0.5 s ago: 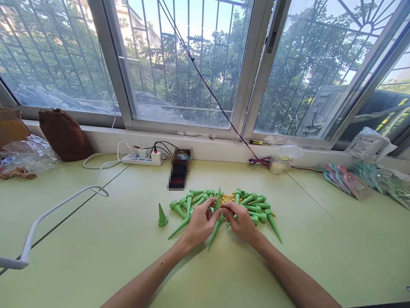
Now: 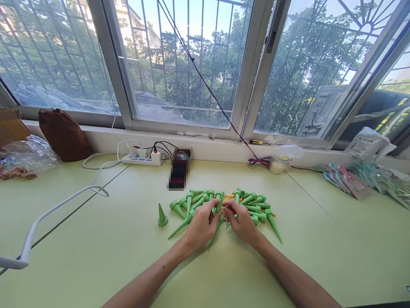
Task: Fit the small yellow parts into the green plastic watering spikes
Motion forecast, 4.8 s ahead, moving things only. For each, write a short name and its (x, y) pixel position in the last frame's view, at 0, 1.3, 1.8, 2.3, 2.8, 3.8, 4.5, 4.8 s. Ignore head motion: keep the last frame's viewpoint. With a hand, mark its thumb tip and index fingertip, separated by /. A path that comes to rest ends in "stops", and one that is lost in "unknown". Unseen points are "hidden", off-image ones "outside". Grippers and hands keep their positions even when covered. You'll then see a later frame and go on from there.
green plastic watering spike: (219, 205) (214, 197) (215, 198) (217, 202) (218, 204) (219, 208) (215, 200) (216, 201)
left hand: (220, 212)/(223, 209) (219, 201)/(220, 201) (219, 204)/(218, 205) (220, 206)/(221, 206) (220, 208)/(221, 206) (221, 214)/(224, 209) (221, 206)/(220, 201) (220, 206)/(221, 202)

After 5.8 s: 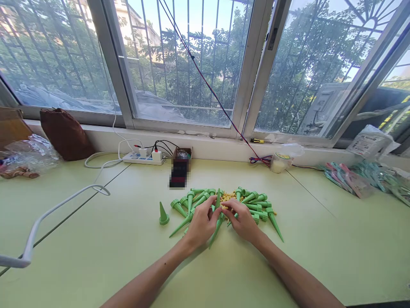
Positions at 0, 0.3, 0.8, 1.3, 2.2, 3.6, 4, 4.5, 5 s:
right hand: (223, 209)/(220, 208) (223, 209)/(220, 211) (223, 209)/(222, 216) (224, 209)/(228, 219) (223, 212)/(219, 206) (224, 211)/(219, 209) (224, 209)/(220, 212) (226, 208)/(225, 210) (226, 207)/(224, 208)

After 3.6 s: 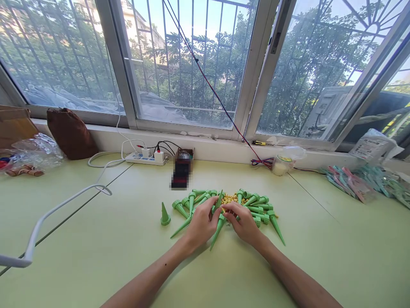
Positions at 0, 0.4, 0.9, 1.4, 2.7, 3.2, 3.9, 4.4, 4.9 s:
right hand: (225, 213)/(220, 211) (226, 211)/(222, 214) (228, 210)/(226, 212) (228, 209)/(226, 210) (226, 210)/(225, 216) (227, 209)/(233, 222) (224, 213)/(222, 207) (225, 212)/(222, 209) (226, 210)/(226, 217)

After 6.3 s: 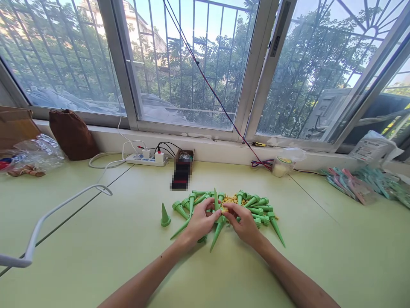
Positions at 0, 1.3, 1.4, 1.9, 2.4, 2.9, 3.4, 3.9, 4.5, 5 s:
green plastic watering spike: (217, 202) (219, 208) (220, 208) (220, 208) (220, 210) (215, 200) (217, 203) (222, 209) (217, 203) (218, 203)
left hand: (225, 209)/(222, 206) (221, 214)/(224, 209) (221, 214)/(225, 209) (222, 214)/(225, 208) (223, 215)/(226, 210) (222, 206)/(221, 203) (223, 209)/(219, 211) (224, 217)/(226, 214) (224, 204)/(223, 206) (224, 207)/(221, 209)
right hand: (225, 212)/(221, 208) (224, 214)/(222, 214) (224, 214)/(222, 214) (225, 214)/(225, 221) (225, 212)/(230, 225) (224, 215)/(221, 209) (224, 214)/(222, 215) (227, 211)/(234, 223) (226, 213)/(220, 207) (225, 213)/(221, 212)

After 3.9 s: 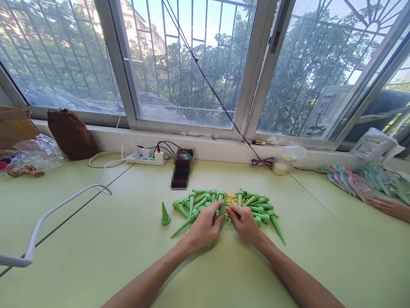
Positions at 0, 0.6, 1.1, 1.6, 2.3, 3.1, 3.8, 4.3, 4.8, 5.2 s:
green plastic watering spike: (222, 208) (217, 201) (218, 202) (221, 204) (222, 207) (216, 202) stops
left hand: (224, 215)/(226, 213) (224, 202)/(223, 205) (224, 206)/(221, 208) (223, 209)/(224, 206) (223, 211)/(226, 207) (224, 202)/(223, 204) (224, 204)/(222, 207) stops
right hand: (227, 209)/(234, 221) (226, 211)/(220, 206) (226, 211)/(221, 210) (226, 211)/(223, 218) (228, 209)/(232, 223) (228, 210)/(224, 210) (226, 211)/(225, 215) (226, 211)/(226, 216) stops

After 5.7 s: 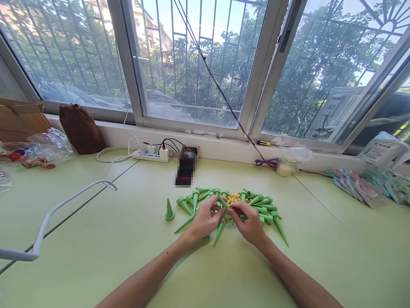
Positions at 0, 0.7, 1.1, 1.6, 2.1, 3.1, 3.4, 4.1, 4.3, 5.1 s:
green plastic watering spike: (224, 204) (222, 204) (231, 235) (228, 240) stops
small yellow plastic valve: (229, 208) (228, 208) (236, 236) (234, 242) stops
small yellow plastic valve: hidden hidden hidden hidden hidden hidden (234, 203) (227, 203) (225, 205) (226, 207)
left hand: (229, 208)/(229, 205) (229, 206)/(226, 199) (234, 231)/(239, 228) (229, 230)/(227, 239) (231, 226)/(227, 236) (231, 230)/(227, 241) (231, 230)/(227, 241) (226, 202)/(223, 209) (227, 202)/(224, 211) (225, 203)/(223, 213)
right hand: (230, 210)/(228, 210) (233, 208)/(229, 209) (242, 199)/(236, 204) (239, 200)/(235, 206) (238, 203)/(233, 204) (236, 201)/(233, 206) (236, 200)/(233, 205) (232, 204)/(226, 206) (229, 206)/(224, 208) (229, 208)/(225, 207)

